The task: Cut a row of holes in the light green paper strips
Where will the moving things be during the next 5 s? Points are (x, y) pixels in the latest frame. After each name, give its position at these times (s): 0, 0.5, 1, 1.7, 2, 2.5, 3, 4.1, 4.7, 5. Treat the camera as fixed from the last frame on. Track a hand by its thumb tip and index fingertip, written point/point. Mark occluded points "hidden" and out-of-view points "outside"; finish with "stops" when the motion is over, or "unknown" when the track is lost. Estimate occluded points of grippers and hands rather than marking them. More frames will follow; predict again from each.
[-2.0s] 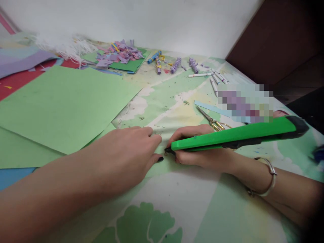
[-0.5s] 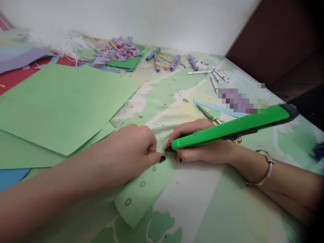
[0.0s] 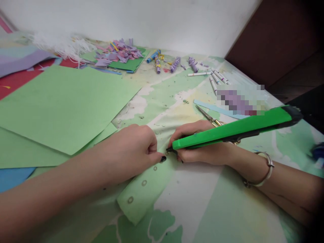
green utility knife: (234, 130) (237, 133) (237, 132) (239, 132) (241, 137) (228, 128) (229, 128) (231, 130) (238, 132) (241, 132)
light green paper strip with holes: (150, 180) (166, 179) (168, 179) (168, 180) (180, 178) (180, 179) (180, 179) (182, 180) stops
left hand: (162, 155)/(144, 165) (163, 154)/(151, 171) (158, 157)/(155, 164) (158, 157)/(156, 166) (162, 165)/(155, 178) (172, 169)/(169, 148) (169, 167)/(166, 149) (171, 167)/(165, 142) (171, 168)/(167, 138) (177, 169)/(167, 140)
right hand: (180, 154)/(170, 151) (178, 153)/(170, 151) (181, 152)/(171, 151) (180, 153)/(170, 152) (181, 157)/(169, 155) (181, 155)/(173, 154) (180, 155)/(174, 155) (182, 155)/(174, 157) unknown

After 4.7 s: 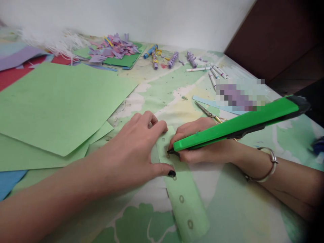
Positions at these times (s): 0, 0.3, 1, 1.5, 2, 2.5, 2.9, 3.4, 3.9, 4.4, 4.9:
green utility knife: (240, 127) (244, 128) (250, 149) (271, 126) (199, 119) hidden hidden hidden hidden hidden hidden
light green paper strip with holes: (182, 179) (183, 180) (181, 181) (179, 172) (182, 178) hidden hidden hidden hidden hidden hidden
left hand: (171, 167)/(166, 136) (176, 167)/(165, 138) (169, 178)/(166, 147) (171, 159)/(162, 128) (169, 142)/(163, 132) unknown

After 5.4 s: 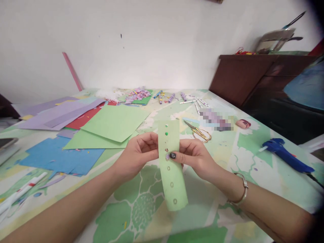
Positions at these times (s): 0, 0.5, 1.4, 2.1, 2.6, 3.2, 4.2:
light green paper strip with holes: (171, 163) (171, 163) (172, 167) (173, 164) (173, 156) (172, 160) (183, 152)
left hand: (167, 152)/(167, 145) (166, 150)/(167, 144) (165, 149)/(169, 148) (165, 148)/(166, 149) (160, 139)/(159, 147) (163, 152)/(171, 145) (156, 135)/(152, 154)
right hand: (170, 156)/(167, 156) (171, 157)/(166, 153) (169, 155)/(163, 154) (171, 152)/(166, 151) (173, 150)/(168, 148) (172, 152)/(165, 148) (178, 143)/(171, 143)

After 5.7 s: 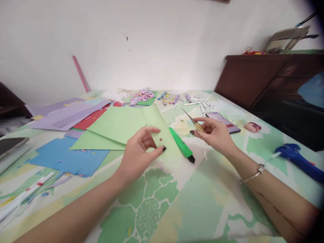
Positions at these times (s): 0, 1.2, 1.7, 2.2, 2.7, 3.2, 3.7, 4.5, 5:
light green paper strip with holes: (165, 139) (161, 138) (161, 139) (161, 139) (162, 139) (163, 143) (161, 150) (160, 162) (159, 163)
gold-handled scissors: (198, 126) (181, 148) (180, 148) (180, 147) (181, 145) (181, 145) (181, 147) (181, 154) (181, 154)
left hand: (166, 146)/(160, 133) (157, 151)/(162, 136) (156, 151)/(162, 136) (159, 151)/(162, 136) (160, 151)/(162, 134) (158, 152)/(164, 135) (155, 154)/(166, 138) (152, 166)/(170, 154) (153, 167)/(171, 154)
right hand: (192, 132)/(193, 122) (186, 151)/(179, 145) (185, 151)/(179, 145) (185, 151)/(179, 144) (183, 152)/(180, 144) (185, 150)/(180, 143) (185, 153)/(179, 144) (184, 157)/(183, 150) (184, 155)/(183, 150)

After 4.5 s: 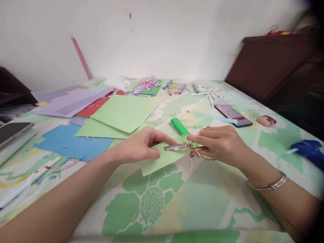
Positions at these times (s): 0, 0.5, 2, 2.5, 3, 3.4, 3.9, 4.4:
light green paper strip with holes: (166, 153) (166, 153) (164, 155) (167, 152) (178, 134) (181, 154) (179, 145) (178, 149)
gold-handled scissors: (189, 146) (188, 145) (188, 145) (193, 135) (204, 121) (209, 127) stops
left hand: (158, 156)/(178, 145) (158, 157)/(178, 145) (158, 156)/(177, 146) (162, 153)/(176, 145) (165, 137)/(175, 124) (168, 140)/(174, 142) (165, 147)/(166, 136) (167, 185)/(170, 188)
right hand: (192, 149)/(191, 142) (191, 147)/(191, 141) (194, 145)/(190, 141) (191, 142)/(194, 135) (207, 125)/(204, 122) (183, 151)/(179, 132) (184, 149)/(178, 138) (184, 152)/(178, 140)

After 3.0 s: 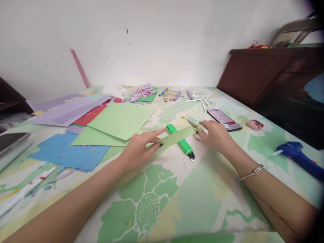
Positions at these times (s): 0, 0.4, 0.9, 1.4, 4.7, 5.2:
green utility knife: (182, 142) (182, 142) (182, 142) (182, 142) (207, 121) (229, 118)
light green paper strip with holes: (170, 141) (173, 159) (173, 151) (172, 155) (178, 156) (173, 148)
gold-handled scissors: (197, 127) (202, 131) stops
left hand: (160, 144)/(169, 131) (162, 146)/(168, 148) (160, 153)/(162, 142) (162, 190)/(165, 193) (140, 145)/(141, 138) (164, 132)/(161, 129)
right hand: (199, 130)/(197, 127) (177, 156)/(173, 138) (178, 154)/(173, 144) (179, 157)/(173, 146) (190, 125)/(188, 122) (206, 119)/(203, 114)

